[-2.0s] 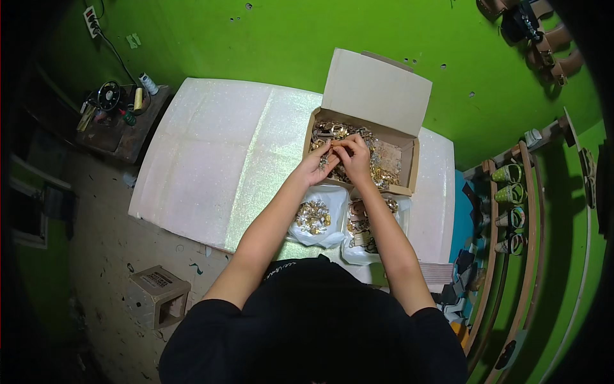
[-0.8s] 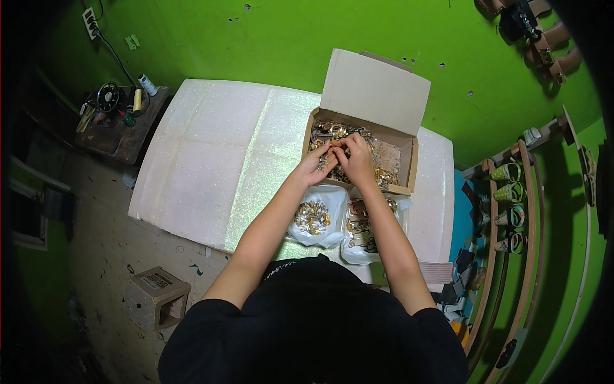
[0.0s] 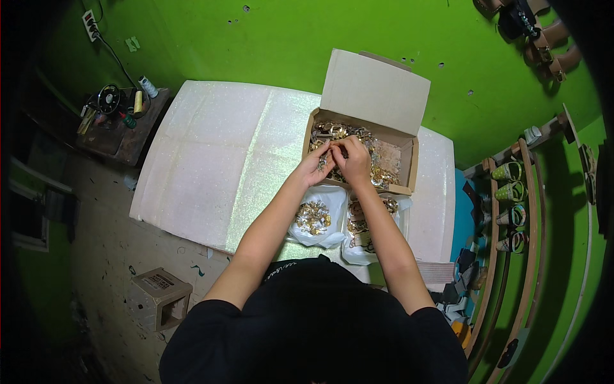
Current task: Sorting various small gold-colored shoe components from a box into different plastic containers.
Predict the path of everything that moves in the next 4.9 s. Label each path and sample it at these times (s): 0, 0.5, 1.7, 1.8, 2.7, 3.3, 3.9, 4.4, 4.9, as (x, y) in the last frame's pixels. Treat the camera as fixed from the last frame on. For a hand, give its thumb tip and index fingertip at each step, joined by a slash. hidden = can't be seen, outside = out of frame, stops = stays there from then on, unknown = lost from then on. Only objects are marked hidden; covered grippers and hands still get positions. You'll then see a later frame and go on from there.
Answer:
right hand: (336, 147)/(339, 144) (346, 147)/(349, 149) (339, 163)/(339, 159) (336, 177)/(335, 173) (336, 145)/(339, 140) (333, 158)/(328, 150) (330, 158)/(332, 151) (330, 154)/(333, 149) (336, 152)/(339, 150)

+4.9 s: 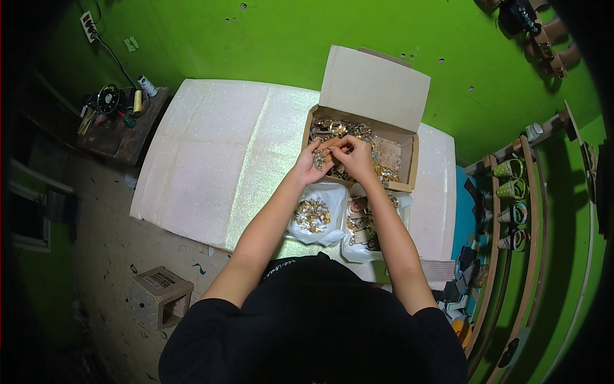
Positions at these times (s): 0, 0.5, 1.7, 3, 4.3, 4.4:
right hand: (335, 149)/(338, 147) (339, 154)/(341, 148) (330, 205)/(327, 196) (336, 144)/(339, 140) stops

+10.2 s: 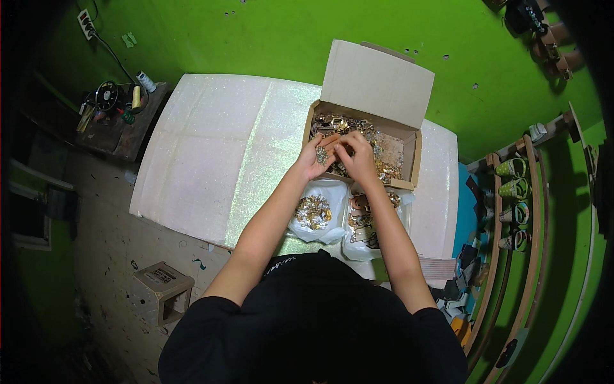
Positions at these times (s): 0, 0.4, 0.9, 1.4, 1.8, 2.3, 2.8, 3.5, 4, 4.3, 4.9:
right hand: (339, 146)/(342, 142) (335, 190)/(331, 185) (325, 161)/(324, 153) (331, 154)/(333, 152) (330, 188)/(332, 184) (325, 153)/(322, 148) (327, 149)/(326, 144) (325, 149)/(327, 144) (334, 161)/(334, 160) (336, 178)/(338, 176) (319, 155)/(321, 146)

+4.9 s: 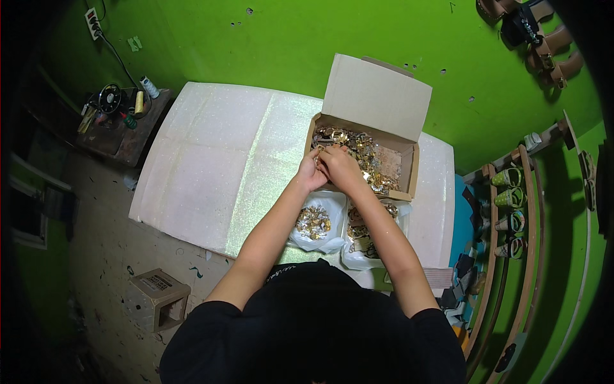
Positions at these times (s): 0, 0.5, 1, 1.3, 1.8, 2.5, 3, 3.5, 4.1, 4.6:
right hand: (320, 166)/(323, 158) (322, 168)/(322, 160) (326, 160)/(327, 156) (331, 173)/(330, 172) (336, 204)/(335, 203) (325, 169)/(327, 157) (326, 163)/(328, 156) (335, 172)/(334, 176) (335, 207)/(333, 209) (326, 167)/(325, 153)

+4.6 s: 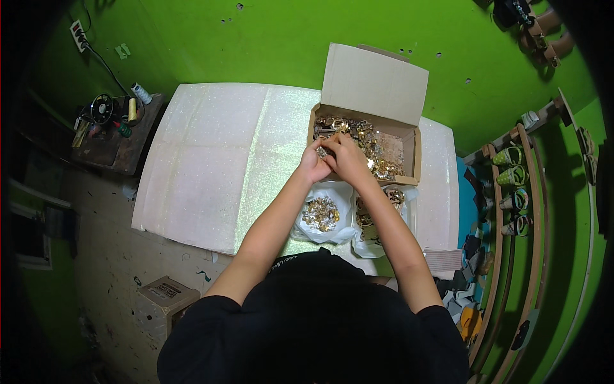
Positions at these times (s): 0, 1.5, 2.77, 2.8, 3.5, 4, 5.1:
left hand: (323, 136)/(343, 134) (322, 136)/(341, 131) (321, 141)/(339, 137) (321, 141)/(339, 137) (322, 139)/(330, 139) (321, 137)/(340, 134) (319, 136)/(342, 132)
right hand: (329, 157)/(327, 143) (344, 141)/(338, 143) (338, 163)/(332, 143) (337, 164)/(330, 143) (333, 154)/(332, 146) stops

